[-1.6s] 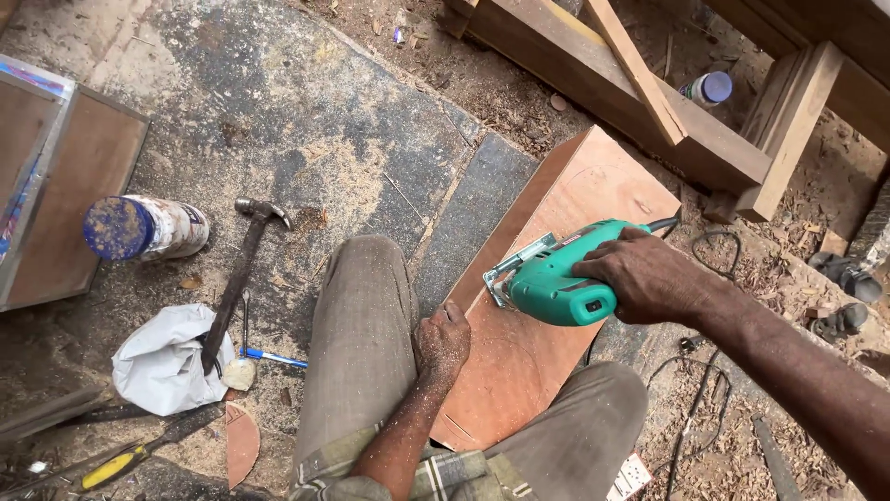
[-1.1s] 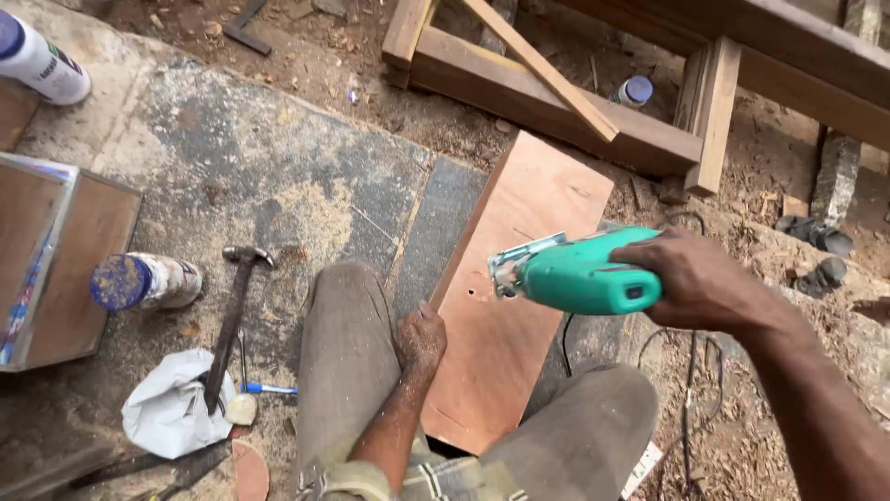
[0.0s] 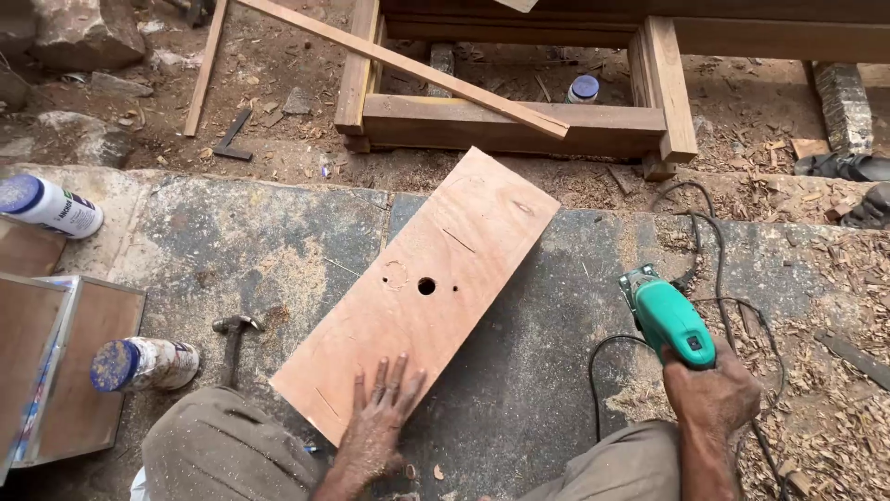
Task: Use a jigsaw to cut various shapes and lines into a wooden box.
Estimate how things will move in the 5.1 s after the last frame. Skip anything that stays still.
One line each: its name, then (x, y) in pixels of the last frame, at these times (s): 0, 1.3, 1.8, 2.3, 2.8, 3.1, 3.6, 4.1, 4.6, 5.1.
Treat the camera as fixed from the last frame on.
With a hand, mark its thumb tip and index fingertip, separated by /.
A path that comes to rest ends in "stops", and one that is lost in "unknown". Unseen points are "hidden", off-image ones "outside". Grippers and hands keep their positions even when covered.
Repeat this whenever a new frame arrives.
green electric jigsaw: (667, 317) hidden (533, 313) (518, 317) (545, 313) (570, 318) (550, 299) (530, 282) (520, 271) (498, 258)
long plywood box with holes: (421, 292) (464, 339) (455, 336) (449, 335) (432, 331) (429, 327) (427, 338) (409, 340) (392, 335) (387, 342)
left hand: (390, 441)/(419, 365) (332, 281)/(312, 298) (331, 275)/(318, 294) (333, 277)/(330, 292) (329, 288)/(326, 310) (328, 288)/(326, 311) (336, 287)/(333, 310) (338, 279)/(334, 299) (340, 281)/(337, 299) (343, 280)/(343, 299)

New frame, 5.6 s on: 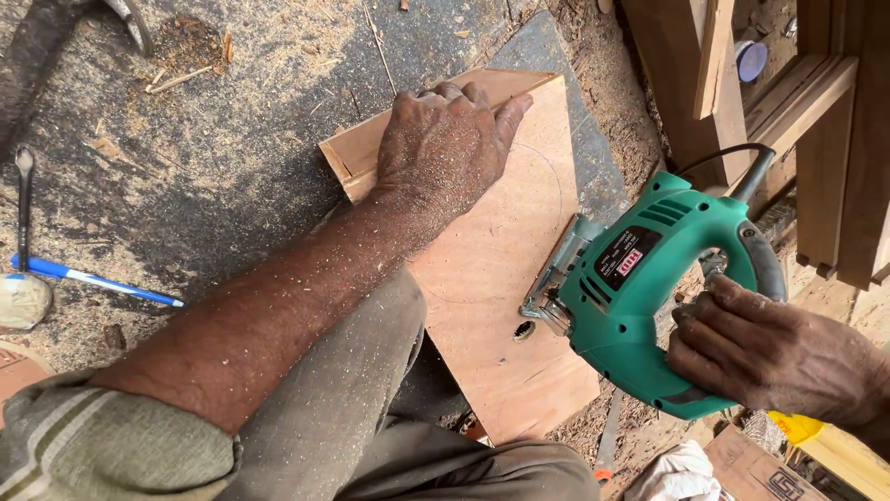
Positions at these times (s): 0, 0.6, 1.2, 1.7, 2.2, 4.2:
green electric jigsaw: (654, 289) (644, 282) (631, 272) (620, 276) (618, 283) outside
long plywood box with holes: (494, 278) (497, 282) (501, 278) (499, 275) (503, 273) (542, 285)
left hand: (522, 111)/(466, 122) (524, 103)/(470, 128) (523, 95)/(477, 113) (521, 94)/(478, 106) (525, 90)/(473, 95) (512, 311)/(432, 259)
right hand: (705, 368)/(687, 336) (711, 357)/(667, 328) (716, 344)/(652, 325) (707, 338)/(643, 330) (714, 344)/(647, 339) outside

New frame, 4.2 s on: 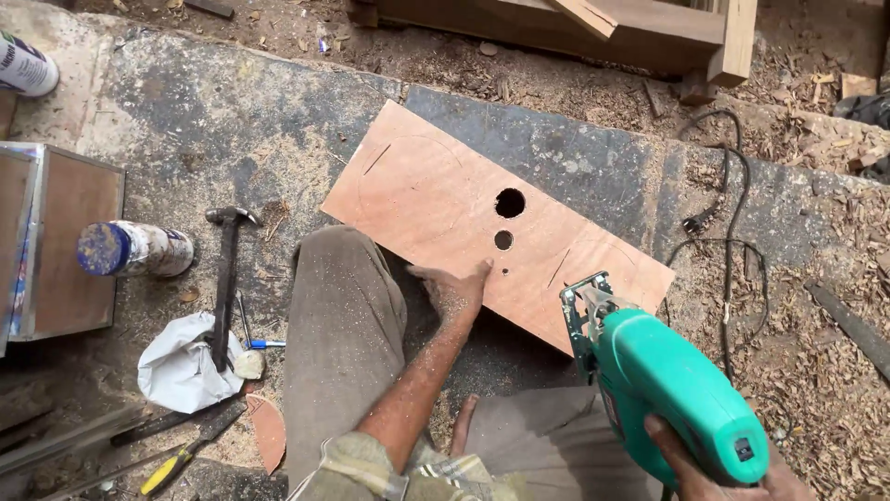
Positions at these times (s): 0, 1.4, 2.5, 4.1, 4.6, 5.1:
green electric jigsaw: (665, 392) (608, 355) (430, 224) (484, 226) (420, 200) (384, 186)
long plywood box with holes: (498, 234) (459, 215) (452, 180) (441, 152) stops
left hand: (490, 265)/(408, 270) (403, 221)/(366, 211) (361, 213)/(380, 244) (469, 200)/(457, 207) unknown
right hand: (695, 441)/(724, 404) (598, 387)/(619, 349) (411, 240)/(439, 257) (645, 385)/(645, 399) (635, 404)/(630, 408) (643, 367)/(641, 367)

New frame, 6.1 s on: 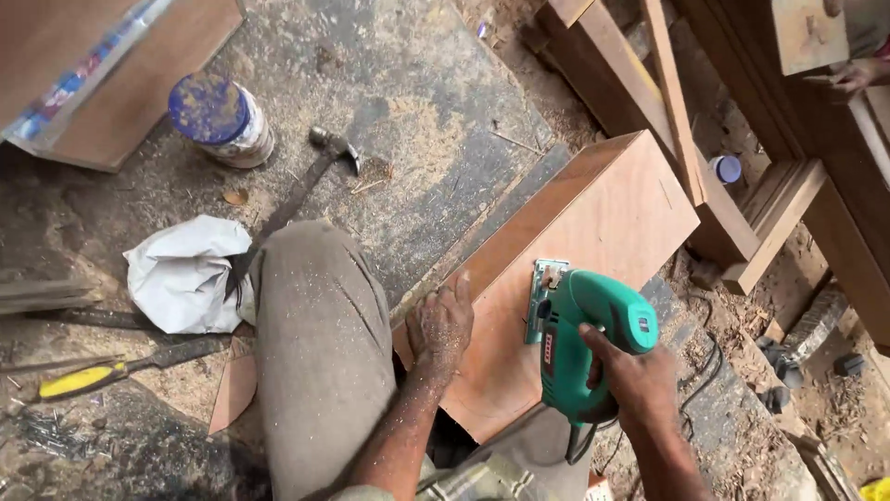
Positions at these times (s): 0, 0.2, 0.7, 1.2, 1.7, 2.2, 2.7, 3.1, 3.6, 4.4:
green electric jigsaw: (587, 338) (578, 334) (587, 329) (590, 321) (599, 286) (595, 244) (608, 248) (604, 243) (632, 267) (662, 322)
long plywood box with holes: (545, 276) (546, 272) (562, 250) (557, 253) (560, 254) (546, 256) (564, 272) (556, 262) (542, 281) (530, 279)
left hand: (464, 279)/(452, 303) (460, 280)/(453, 304) (447, 292)/(444, 307) (445, 289)/(442, 303) (448, 288)/(447, 304) (450, 278)/(443, 291) (564, 369)/(557, 303) (584, 330)/(595, 285) (543, 351)/(574, 316) (497, 161)/(451, 159)
right hand: (582, 334)/(589, 339) (577, 335)/(583, 341) (590, 361)/(604, 352) (625, 369)/(631, 320) (636, 337)/(619, 284) (628, 268)/(616, 253) (656, 260)/(641, 246) (635, 259)/(624, 237) (655, 293)/(661, 277) (664, 337)/(681, 347)

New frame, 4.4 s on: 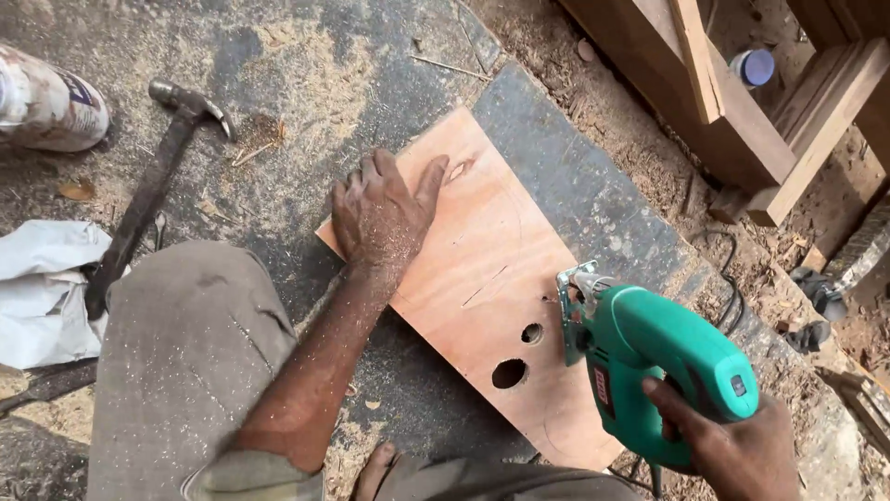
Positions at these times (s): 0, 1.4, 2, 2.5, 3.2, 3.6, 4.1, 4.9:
green electric jigsaw: (654, 362) (641, 329) (648, 309) (634, 285) (684, 242) (683, 241) (648, 297) (604, 349)
long plywood box with holes: (494, 306) (494, 291) (493, 289) (498, 298) (530, 256) (530, 248) (494, 252) (473, 269)
left hand: (438, 165)/(382, 162) (437, 174)/(386, 176) (439, 171)/(386, 173) (435, 163)/(383, 167) (475, 120)/(406, 88) (596, 443)/(623, 406) (511, 474)/(520, 457) (422, 263)/(403, 199)
right hand: (654, 387)/(675, 392) (657, 370)/(673, 346) (698, 370)/(685, 313) (688, 325)/(669, 281) (718, 281)/(731, 237) (710, 282)/(729, 251) (661, 321)/(687, 297) (591, 365)/(611, 366)

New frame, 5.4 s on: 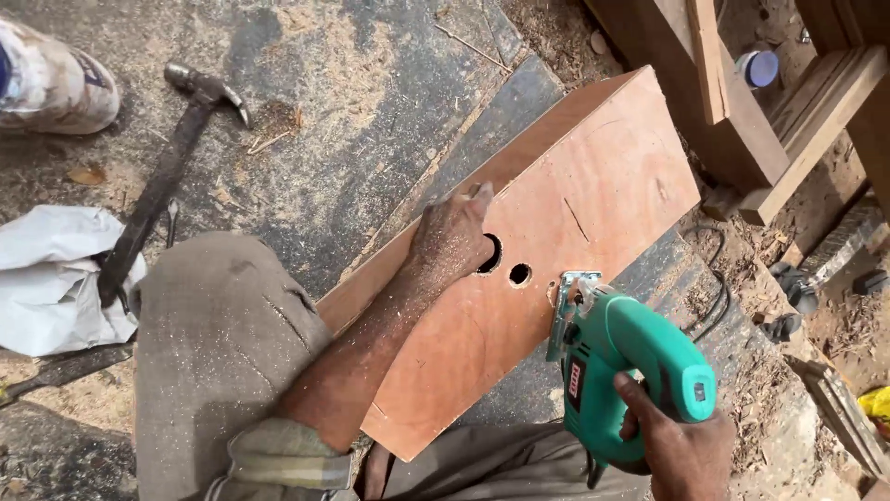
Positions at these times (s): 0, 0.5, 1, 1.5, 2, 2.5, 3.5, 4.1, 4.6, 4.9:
green electric jigsaw: (626, 373) (632, 352) (631, 343) (650, 324) (648, 300) (644, 281) (690, 365) (604, 355) (597, 353) (597, 354)
left hand: (476, 233)/(483, 190) (464, 246)/(476, 185) (462, 248)/(473, 184) (463, 246)/(472, 180) (466, 245)/(470, 186) (472, 247)/(475, 201) (473, 232)/(479, 185) stops
right hand: (625, 381)/(633, 384) (644, 394)/(658, 375) (661, 392)/(668, 355) (683, 392)/(681, 342) (682, 358)/(674, 316) (686, 340)/(663, 309) (720, 403)/(736, 388) (598, 395)/(621, 373) (590, 387)/(612, 374) (588, 382)/(604, 385)

